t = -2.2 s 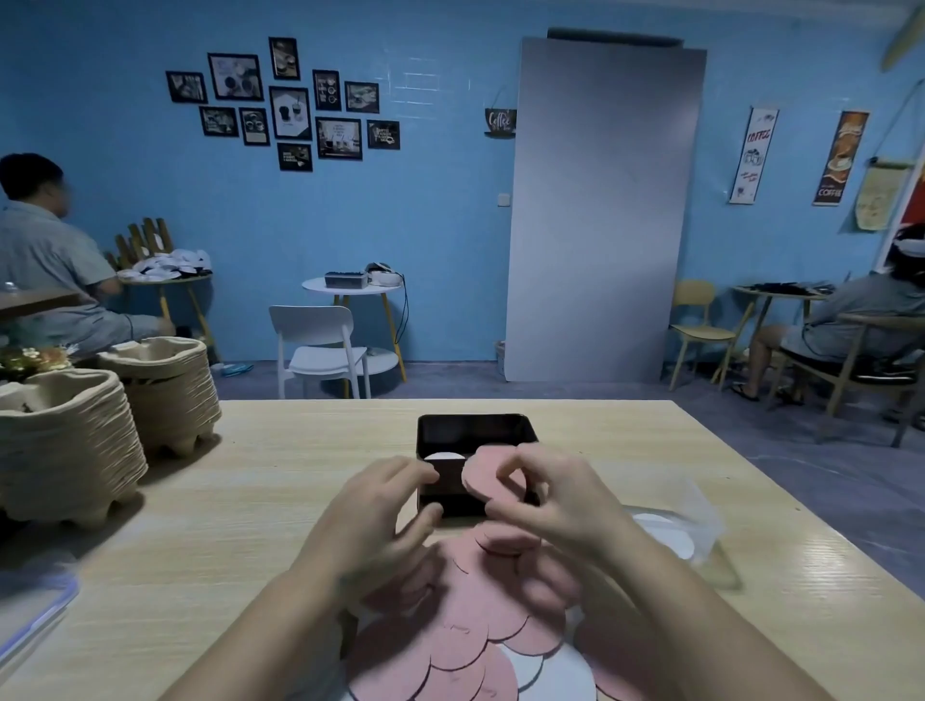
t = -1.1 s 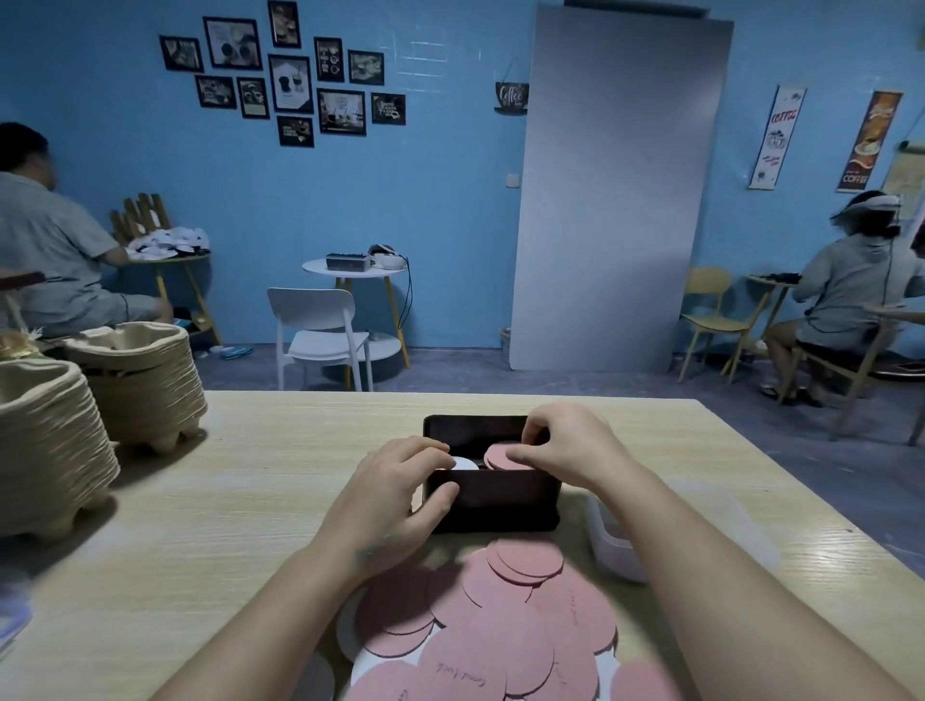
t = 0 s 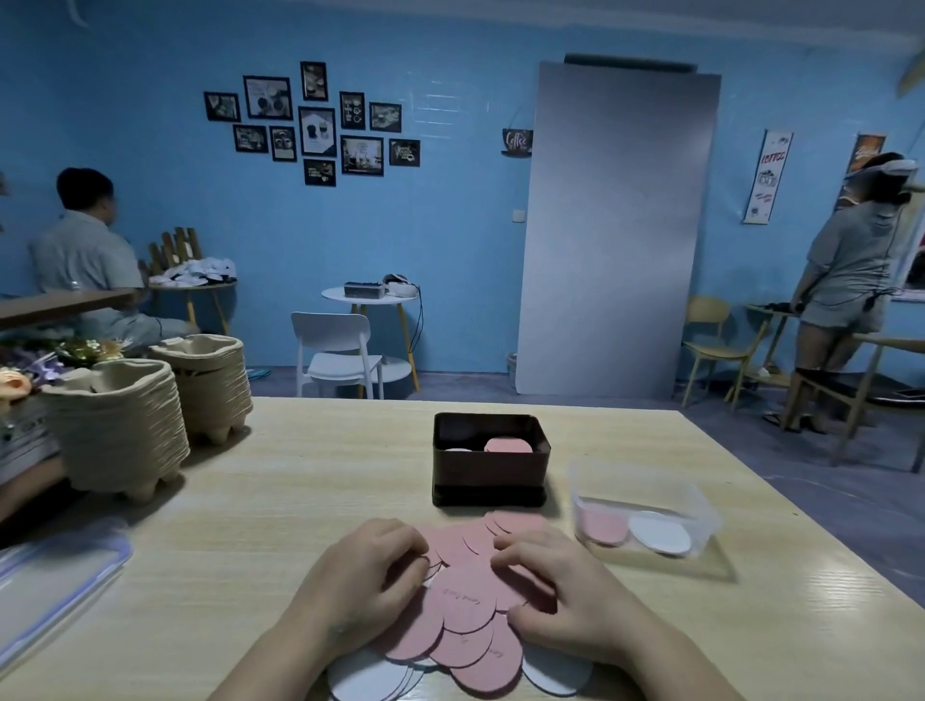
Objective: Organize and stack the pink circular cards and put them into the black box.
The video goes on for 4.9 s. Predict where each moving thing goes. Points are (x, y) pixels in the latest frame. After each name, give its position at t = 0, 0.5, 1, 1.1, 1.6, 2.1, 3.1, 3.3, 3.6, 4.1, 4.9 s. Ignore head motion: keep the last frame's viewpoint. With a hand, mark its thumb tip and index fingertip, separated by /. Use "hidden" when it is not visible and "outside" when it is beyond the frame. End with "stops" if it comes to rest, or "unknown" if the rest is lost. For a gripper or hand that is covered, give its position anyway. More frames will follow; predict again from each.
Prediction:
pink round card: (502, 585) (506, 558) (512, 550) (513, 548) (515, 546) (500, 544) hidden hidden hidden hidden hidden
pink round card: (464, 598) (464, 598) (456, 577) (454, 574) (454, 567) (451, 546) (469, 538) (470, 534) (474, 546) (472, 530) (466, 530)
left hand: (425, 562)/(423, 556) (431, 557)/(427, 555) (469, 609)/(465, 539) (466, 601)/(467, 531) (473, 602)/(465, 526) (467, 579)/(455, 499) (442, 567)/(448, 538) (445, 558)/(455, 528) (446, 564)/(455, 540) (434, 524)/(437, 510) (417, 563)/(408, 502)
right hand: (514, 611)/(492, 566) (509, 588)/(512, 553) (511, 579)/(516, 541) (512, 577)/(516, 539) (512, 574)/(517, 537) (488, 573)/(487, 520) (474, 566)/(478, 541) (476, 559)/(480, 538) (467, 577)/(480, 548) (466, 559)/(480, 540) (459, 561)/(468, 534)

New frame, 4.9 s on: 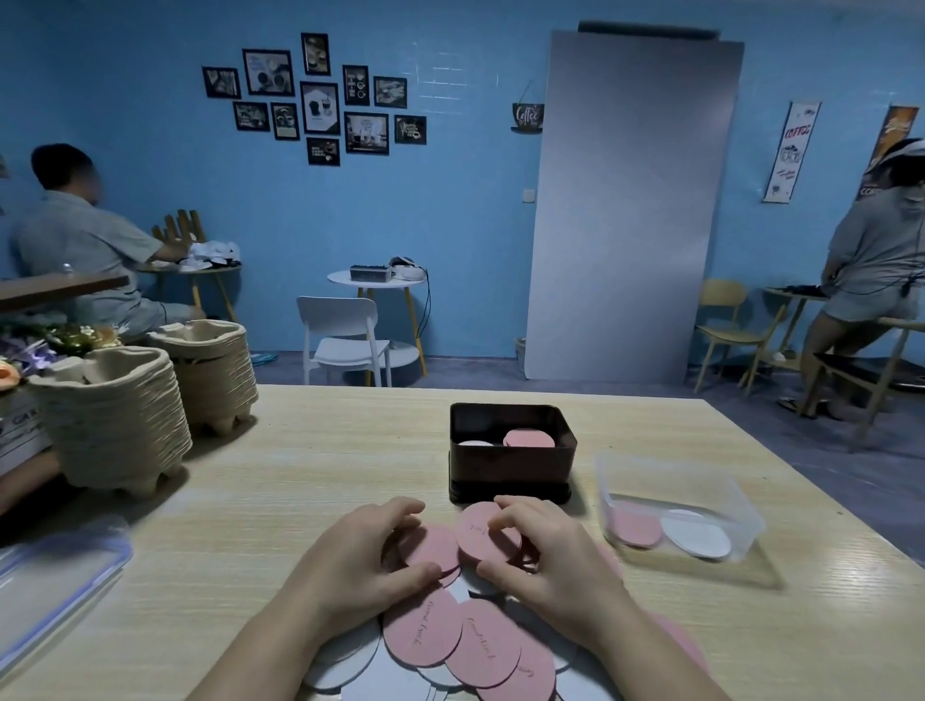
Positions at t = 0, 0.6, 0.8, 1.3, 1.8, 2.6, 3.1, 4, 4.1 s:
pink round card: (429, 551) (460, 538) (476, 546) (481, 541) (479, 544) (485, 538) (490, 534) hidden hidden
pink round card: hidden hidden hidden hidden hidden (422, 563) (421, 522) (476, 541) (476, 541)
left hand: (437, 570)/(425, 501) (463, 575)/(450, 518) (475, 587)/(455, 549) (455, 571)/(449, 546) (455, 567)/(451, 542) (404, 584)/(432, 522) (416, 552)/(410, 497) (459, 577)/(456, 521) (457, 574)/(453, 530)
right hand: (483, 569)/(491, 537) (477, 581)/(475, 521) (475, 590)/(481, 549) (475, 581)/(491, 549) (473, 584)/(489, 550) (478, 584)/(494, 550) (483, 574)/(497, 543) (473, 584)/(478, 529) (473, 583)/(478, 531)

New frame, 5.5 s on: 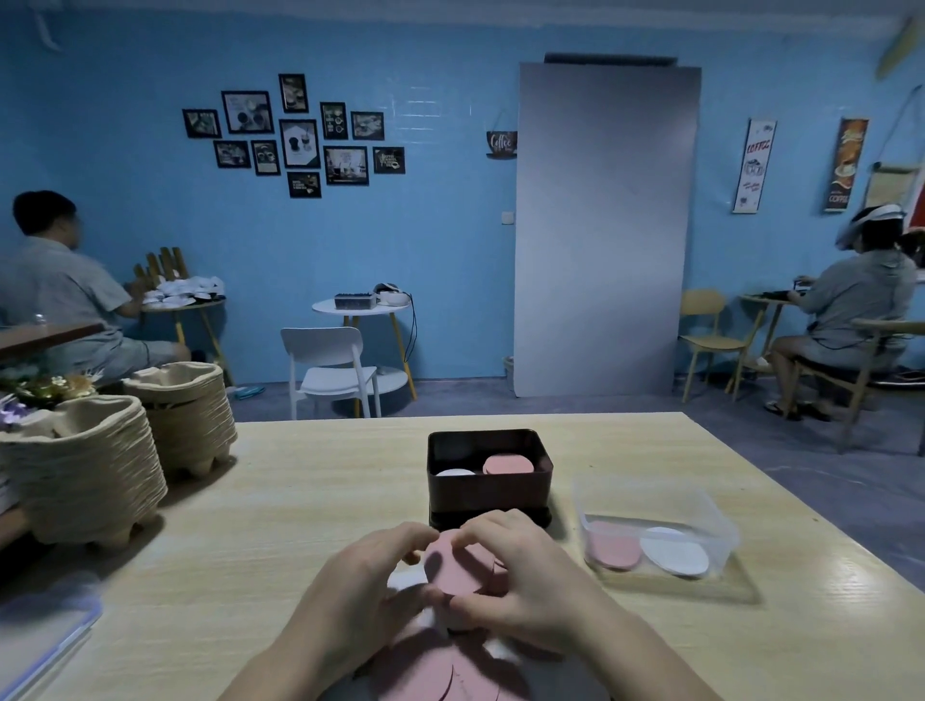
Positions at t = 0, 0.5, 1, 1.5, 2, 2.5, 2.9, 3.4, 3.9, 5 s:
pink round card: (460, 562) (517, 448) (508, 448) (504, 458) stops
pink round card: (413, 669) (413, 669) (413, 669) (413, 669) (413, 669) (413, 669) (414, 669) (499, 586) (500, 606) (508, 619)
pink round card: (459, 687) (459, 687) (459, 687) (459, 687) (459, 687) (459, 687) (459, 687) (459, 687) (459, 687) (445, 663)
left hand: (435, 595)/(439, 545) (453, 481)/(453, 463) (460, 506)/(461, 475) (463, 506)/(463, 471) (447, 499)/(449, 475) (400, 624)/(402, 590) (377, 646)/(384, 618) (423, 605)/(430, 575) (437, 646)/(441, 625) (444, 692)/(440, 631)
right hand: (449, 602)/(452, 549) (511, 469)/(520, 449) (495, 458)/(522, 448) (496, 461)/(515, 452) (509, 463)/(517, 466) (459, 658)/(469, 635) outside/(407, 629) (490, 626)/(497, 574) (495, 650)/(500, 589) (498, 660)/(509, 594)

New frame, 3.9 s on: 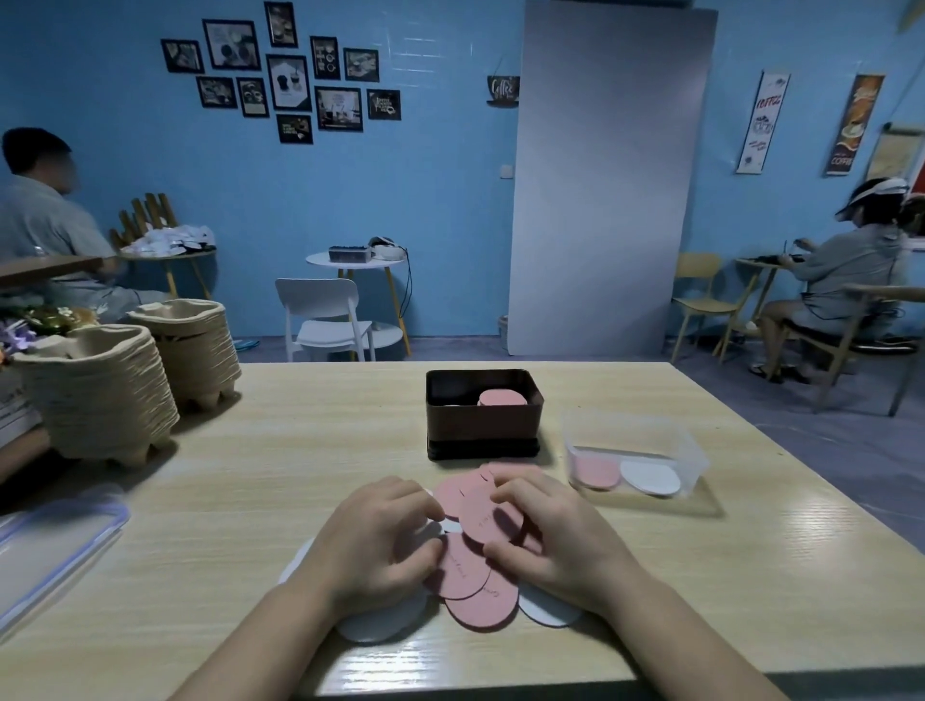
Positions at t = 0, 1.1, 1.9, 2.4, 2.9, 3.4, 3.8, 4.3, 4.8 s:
pink round card: (455, 565) (444, 549) (492, 528) (493, 522) (494, 524) (507, 521) (521, 528) (527, 522) hidden
pink round card: (483, 597) (483, 597) (483, 597) (483, 597) (483, 597) (483, 597) (482, 594) (462, 527) (503, 518)
left hand: (436, 542)/(439, 527) (442, 577)/(438, 529) (488, 561)/(488, 503) (482, 559)/(477, 491) (479, 553)/(475, 497) (473, 540)/(474, 490) (481, 626)/(485, 534) (463, 558)/(465, 493) (492, 552)/(504, 475)
right hand: (487, 547)/(492, 500) (489, 553)/(500, 504) (491, 565)/(486, 505) (497, 551)/(496, 501) (489, 560)/(488, 503) (498, 549)/(493, 497) (514, 554)/(512, 506) (520, 553)/(516, 496) (505, 558)/(501, 489)

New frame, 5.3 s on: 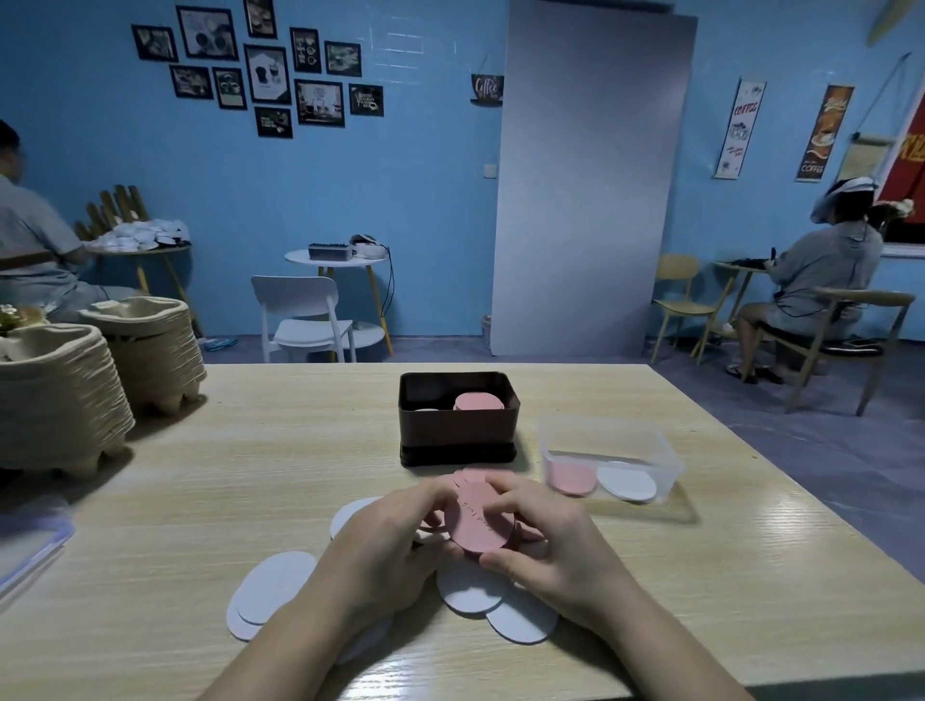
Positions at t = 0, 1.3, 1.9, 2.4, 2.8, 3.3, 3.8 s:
pink round card: (478, 517) (536, 501) (543, 496) hidden hidden hidden hidden
pink round card: hidden (493, 530) (484, 524) (497, 506) (508, 511) stops
left hand: (446, 548)/(452, 509) (484, 558)/(486, 516) (474, 547)/(464, 527) (488, 523)/(480, 512) (496, 535)/(494, 503) (499, 534)/(495, 518) (489, 535)/(487, 520)
right hand: (486, 554)/(487, 512) (529, 533)/(545, 511) (532, 526)/(550, 507) (511, 550)/(512, 496) (510, 548)/(514, 508) (507, 549)/(521, 517) (507, 552)/(520, 520)

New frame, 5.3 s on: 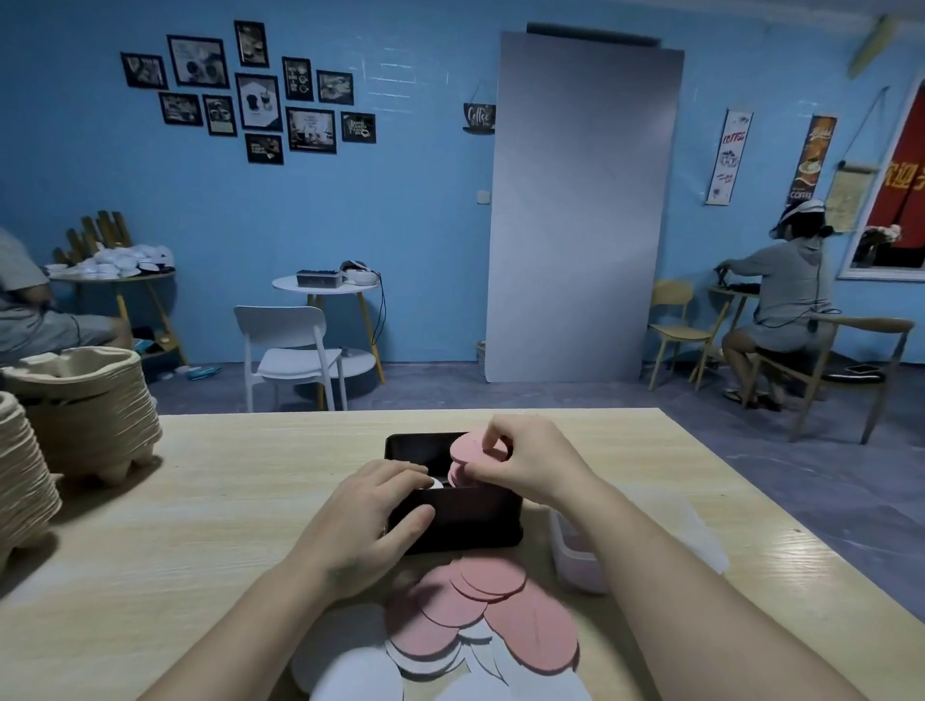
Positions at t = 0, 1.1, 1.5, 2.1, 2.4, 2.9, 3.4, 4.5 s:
pink round card: outside outside outside outside outside (573, 630) (574, 620) (584, 602)
pink round card: (542, 633) (542, 633) (542, 633) (542, 633) (542, 633) (542, 633) (535, 634) (519, 620)
left hand: (427, 506)/(435, 484) (441, 540)/(446, 528) (498, 641)/(498, 630) (498, 668)/(499, 672) (499, 670)/(496, 672) (544, 675)/(556, 654) (542, 670)/(534, 603) (526, 656)/(508, 608)
right hand: (465, 468)/(495, 457) (518, 509)/(521, 514) (562, 625)/(567, 631) outside outside (567, 672)/(572, 634) (581, 680)/(590, 627) (584, 662)/(600, 614)

